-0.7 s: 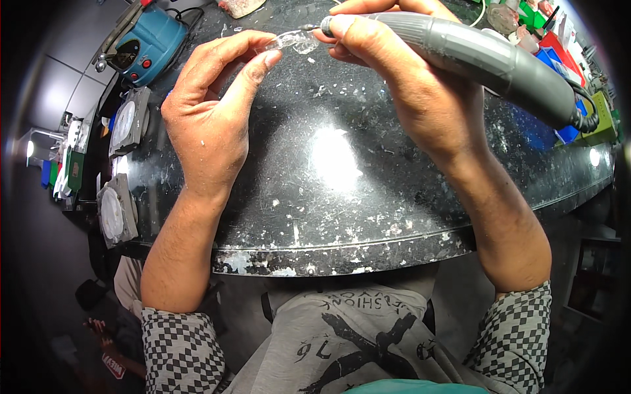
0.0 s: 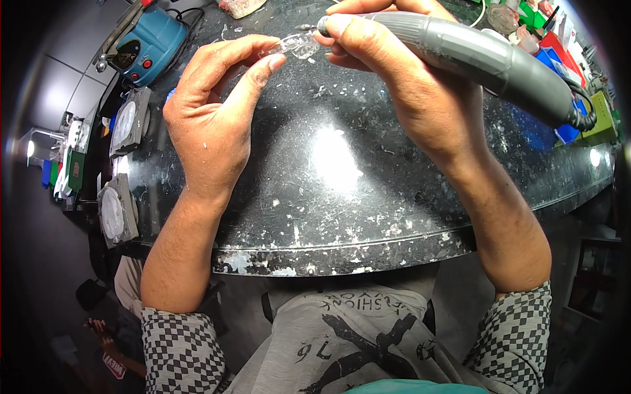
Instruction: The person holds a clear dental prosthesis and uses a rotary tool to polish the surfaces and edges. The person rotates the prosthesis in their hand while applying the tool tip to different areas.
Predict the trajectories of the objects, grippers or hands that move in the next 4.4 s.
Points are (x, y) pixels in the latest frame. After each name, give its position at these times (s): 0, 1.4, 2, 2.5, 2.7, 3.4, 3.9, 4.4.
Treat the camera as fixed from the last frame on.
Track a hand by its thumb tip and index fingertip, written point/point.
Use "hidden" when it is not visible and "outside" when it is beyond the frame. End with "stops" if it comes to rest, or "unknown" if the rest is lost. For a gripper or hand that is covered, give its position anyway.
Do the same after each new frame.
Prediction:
clear dental prosthesis: (298, 43) (301, 49) (304, 50) (304, 53) (306, 52) (306, 55) (305, 43) (300, 33)
gray rotary tool: (461, 51) (460, 46) (463, 44) (458, 46) (462, 44) (423, 25) (426, 18) (440, 21)
left hand: (276, 64)/(272, 45) (271, 74)/(277, 50) (272, 75)/(278, 52) (281, 75)/(281, 54) (272, 76)/(277, 52) (268, 71)/(277, 44) (244, 55)/(262, 38) (242, 61)/(258, 36)
right hand: (325, 32)/(333, 21) (327, 31)/(339, 32) (335, 30)/(342, 37) (322, 38)/(333, 43) (327, 28)/(333, 29) (331, 33)/(312, 10) (353, 14)/(343, 1) (361, 8)/outside

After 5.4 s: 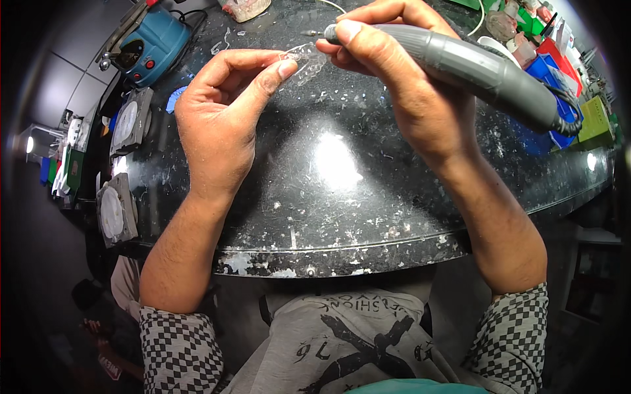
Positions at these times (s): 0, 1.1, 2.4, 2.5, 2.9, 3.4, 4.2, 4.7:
clear dental prosthesis: (306, 59) hidden (307, 69) stops
gray rotary tool: (454, 63) (448, 67) (443, 73) (442, 73) (440, 76) (439, 77) (452, 70) (449, 69)
right hand: (332, 32)/(342, 24) (326, 55)/(339, 44) (318, 61)/(329, 45) (317, 56)/(329, 41) (313, 62)/(323, 45) (316, 65)/(321, 48) (328, 52)/(335, 52) (323, 54)/(333, 51)

